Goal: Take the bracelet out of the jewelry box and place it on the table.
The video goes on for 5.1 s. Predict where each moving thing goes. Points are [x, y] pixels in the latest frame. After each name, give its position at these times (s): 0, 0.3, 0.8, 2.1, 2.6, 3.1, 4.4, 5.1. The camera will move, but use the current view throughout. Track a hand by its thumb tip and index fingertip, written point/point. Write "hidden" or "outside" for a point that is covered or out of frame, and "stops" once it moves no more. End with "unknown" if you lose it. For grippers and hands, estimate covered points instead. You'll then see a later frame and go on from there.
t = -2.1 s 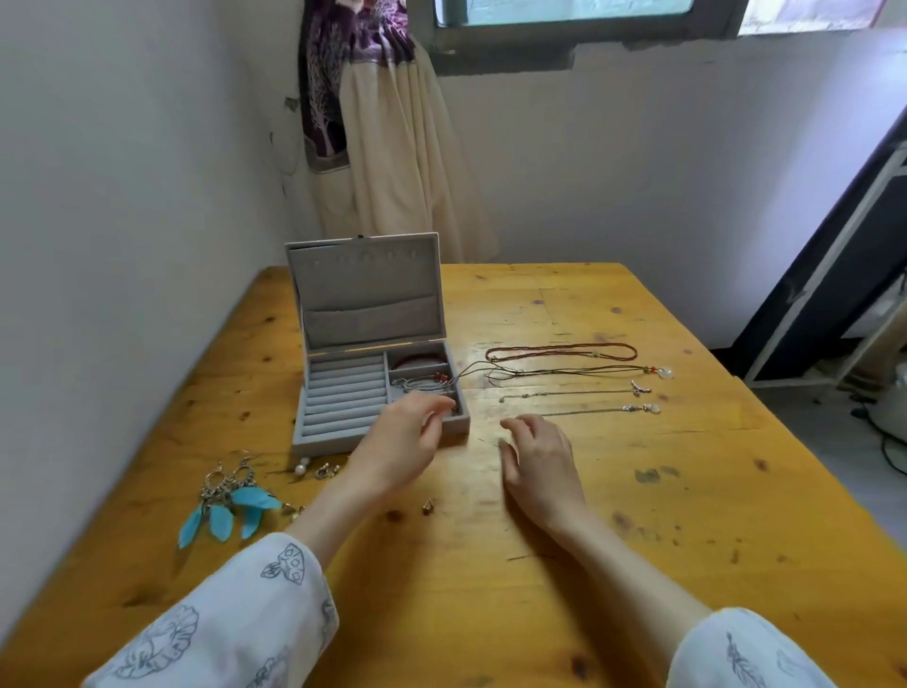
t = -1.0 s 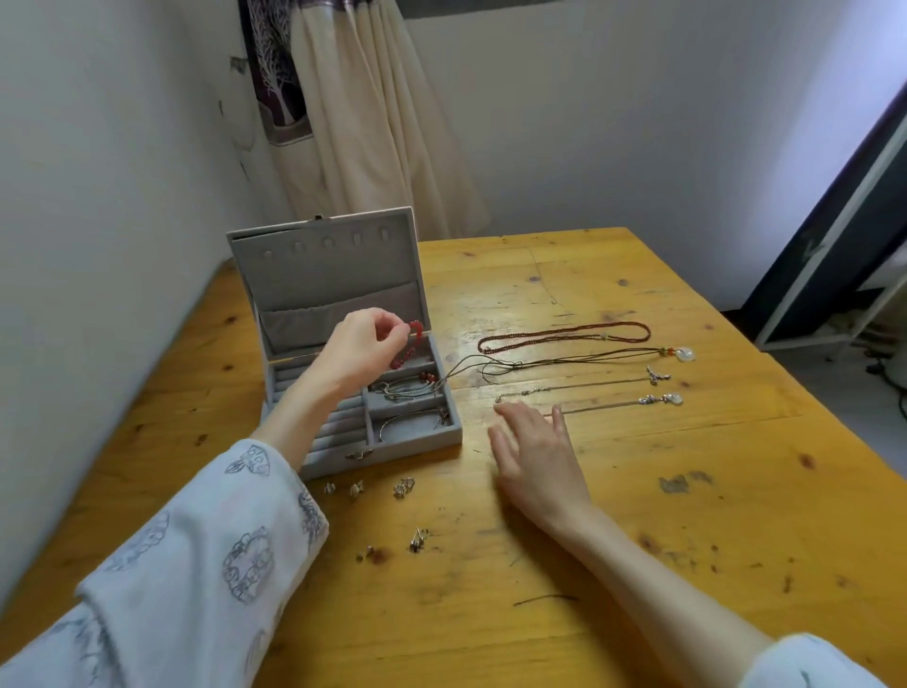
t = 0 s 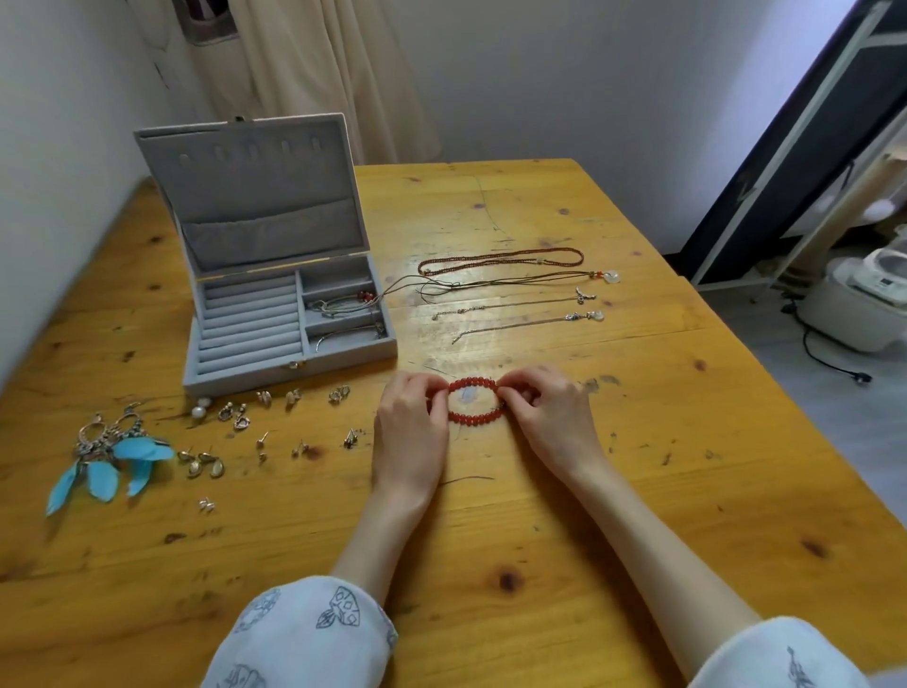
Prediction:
pale cord bracelet with red beads: [350, 301] [350, 301] [350, 301] [426, 328] [576, 382] stops
left hand: [443, 384]/[447, 375] [428, 383]/[438, 368] [275, 319]/[273, 287] [412, 305]/[423, 304] [557, 364]/[551, 369] [531, 334]/[527, 339] [280, 330]/[279, 293] [269, 322]/[275, 293]
right hand: [501, 385]/[496, 381] [511, 377]/[500, 367] [368, 299]/[362, 288] [438, 289]/[438, 297] [587, 373]/[582, 373] [591, 339]/[579, 340] [335, 307]/[342, 307] [295, 254]/[294, 271]

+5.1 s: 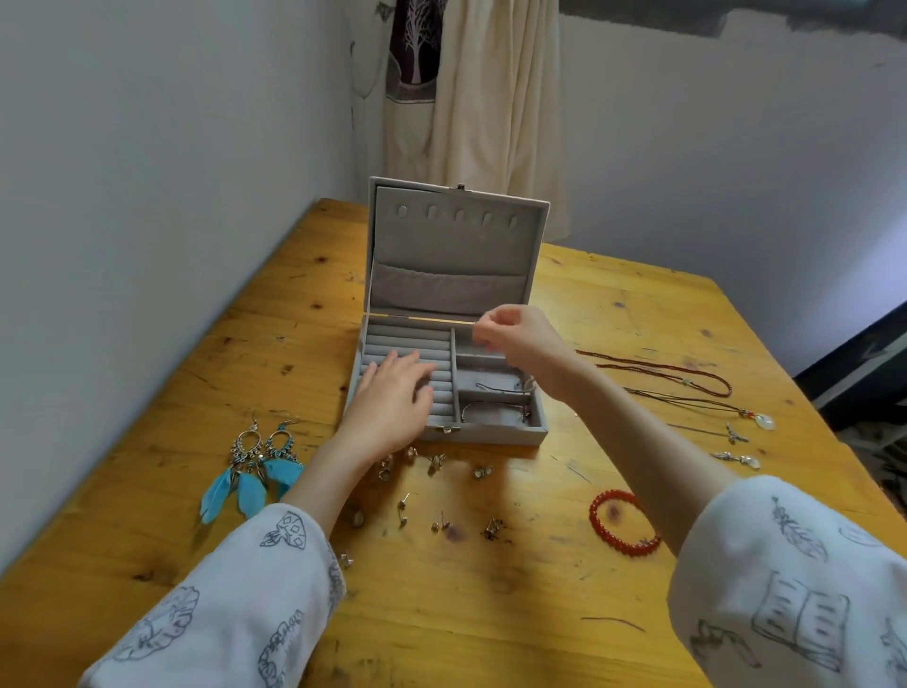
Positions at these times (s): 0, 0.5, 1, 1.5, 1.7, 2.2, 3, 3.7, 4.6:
thin dark chain bracelet: [479, 350] [637, 417] [839, 563] [850, 561] [850, 569] stops
silver charm bracelet: [489, 409] [489, 409] [489, 409] [489, 409] [489, 409] [482, 411] [470, 415] [477, 361] [641, 597]
left hand: [428, 379]/[435, 349] [653, 455]/[650, 429] [795, 555]/[788, 557] [820, 532]/[807, 529] [826, 529]/[797, 511] [647, 458]/[641, 445] [419, 386]/[426, 352] [425, 377]/[436, 347] [597, 576]/[596, 575]
right hand: [475, 323]/[471, 339] [632, 396]/[636, 409] [862, 555]/[848, 542] [877, 558]/[870, 551] [872, 556]/[864, 552] [722, 479]/[707, 478] [460, 405]/[473, 416] [483, 356]/[481, 367] [672, 596]/[661, 578]

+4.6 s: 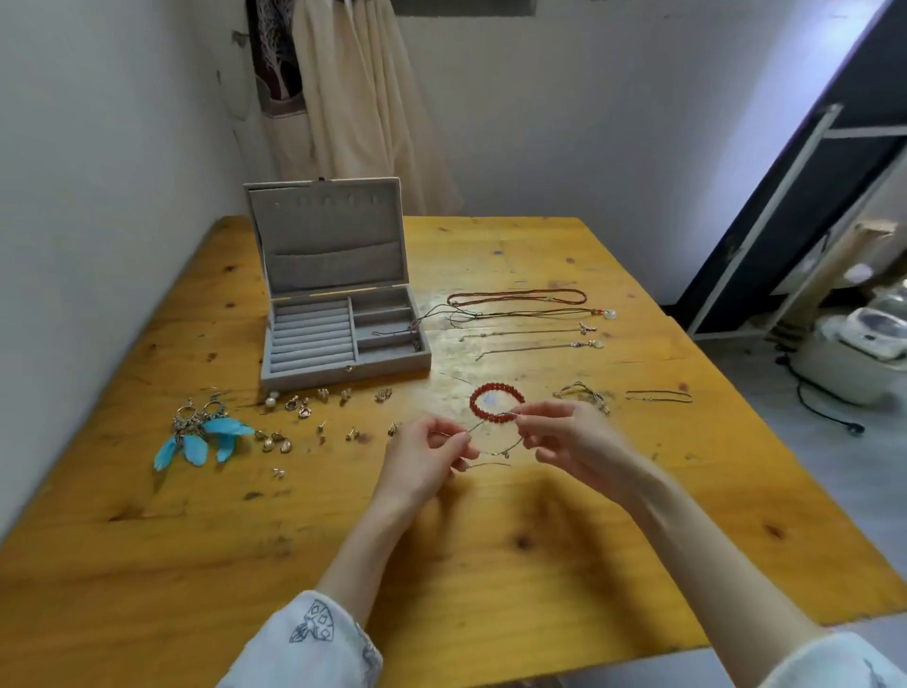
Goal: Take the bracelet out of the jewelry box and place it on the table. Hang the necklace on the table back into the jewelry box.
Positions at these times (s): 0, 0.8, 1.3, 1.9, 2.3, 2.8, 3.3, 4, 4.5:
silver charm bracelet: [495, 436] [503, 459] stops
brown beaded necklace: [517, 298] [517, 298] [517, 298] [517, 298] [517, 298] [517, 298] [515, 293] [424, 185] [331, 222]
left hand: [465, 433]/[465, 432] [477, 445]/[476, 428] [502, 466]/[490, 428] [493, 464]/[489, 413] [412, 366]/[411, 331] [394, 335]/[387, 314] [393, 335]/[388, 314] [410, 194]/[391, 147] [256, 199]/[273, 209]
right hand: [510, 427]/[505, 419] [531, 437]/[527, 436] [527, 463]/[524, 441] [534, 457]/[540, 433] [494, 363]/[492, 344] [480, 295]/[479, 292] [462, 293]/[464, 293] [436, 122]/[429, 127] [429, 243]/[435, 276]

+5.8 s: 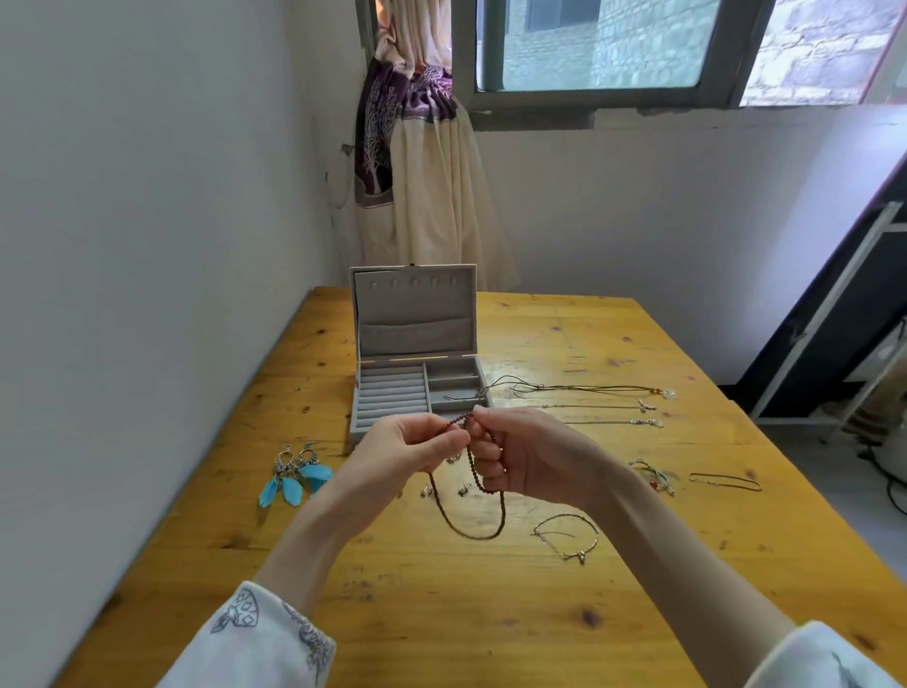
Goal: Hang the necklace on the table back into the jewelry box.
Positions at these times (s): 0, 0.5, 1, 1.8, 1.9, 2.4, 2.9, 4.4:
brown beaded necklace: [466, 475] [467, 394] [453, 278] [390, 294] [396, 290] [454, 284] [454, 288] [457, 298]
cord necklace with white pendant: [581, 389] [581, 389] [581, 389] [581, 389] [581, 389] [581, 389] [581, 389] [583, 301]
left hand: [472, 438]/[478, 438] [458, 369]/[461, 378] [442, 304]/[452, 299] [380, 293]/[382, 304] [386, 284]/[388, 297] [446, 273]/[439, 280] [443, 277]/[433, 290] [525, 373]/[535, 362]
right hand: [466, 410]/[472, 434] [475, 335]/[484, 370] [492, 228]/[489, 268] [392, 292]/[395, 305] [404, 285]/[406, 296] [465, 275]/[465, 286] [466, 277]/[473, 288] [590, 386]/[587, 384]

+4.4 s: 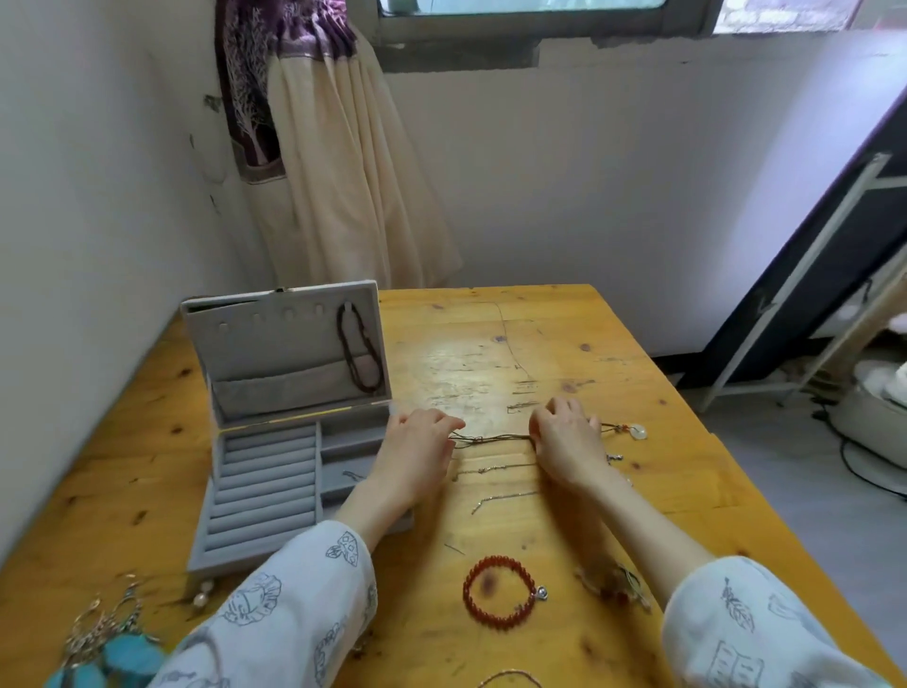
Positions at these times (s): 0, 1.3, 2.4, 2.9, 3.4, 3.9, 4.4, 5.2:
cord necklace with white pendant: [499, 437] [400, 399] [272, 425] [300, 342] [317, 315] [321, 307] [322, 320] [311, 330]
left hand: [452, 430]/[466, 408] [282, 411]/[297, 411] [251, 408]/[275, 407] [292, 326]/[296, 333] [309, 307]/[307, 306] [305, 300]/[297, 309] [308, 311]/[300, 324] [256, 391]/[248, 379]
right hand: [540, 429]/[537, 423] [500, 426]/[467, 461] [277, 410]/[263, 454] [299, 335]/[289, 345] [320, 304]/[311, 314] [330, 296]/[323, 324] [330, 311]/[315, 341] [333, 351]/[325, 358]

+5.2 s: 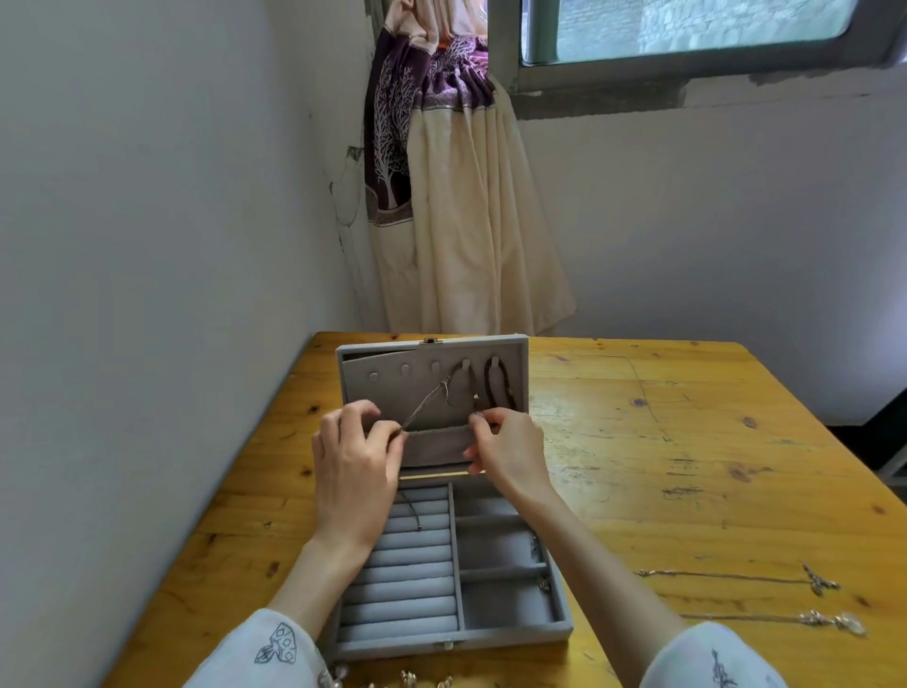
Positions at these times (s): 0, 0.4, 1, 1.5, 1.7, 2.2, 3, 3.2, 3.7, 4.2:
thin chain necklace with fishtail pendant: [737, 576] [737, 576] [737, 576] [737, 576] [737, 576] [737, 576] [737, 576] [737, 576] [746, 585] outside
left hand: [396, 446]/[390, 434] [390, 393]/[392, 385] [426, 438]/[439, 411] [416, 432]/[419, 429] [410, 434]/[415, 414] [430, 418]/[434, 412] [623, 578]/[623, 554] [643, 556]/[655, 527] [675, 547]/[676, 553] [631, 529]/[638, 527]
right hand: [476, 410]/[467, 417] [467, 408]/[473, 444] [473, 417]/[476, 423] [471, 435]/[473, 419] [472, 437]/[474, 415] [475, 449]/[472, 419] [718, 561]/[700, 557] [792, 564]/[769, 549] [745, 560]/[740, 557] [778, 635]/[774, 657]

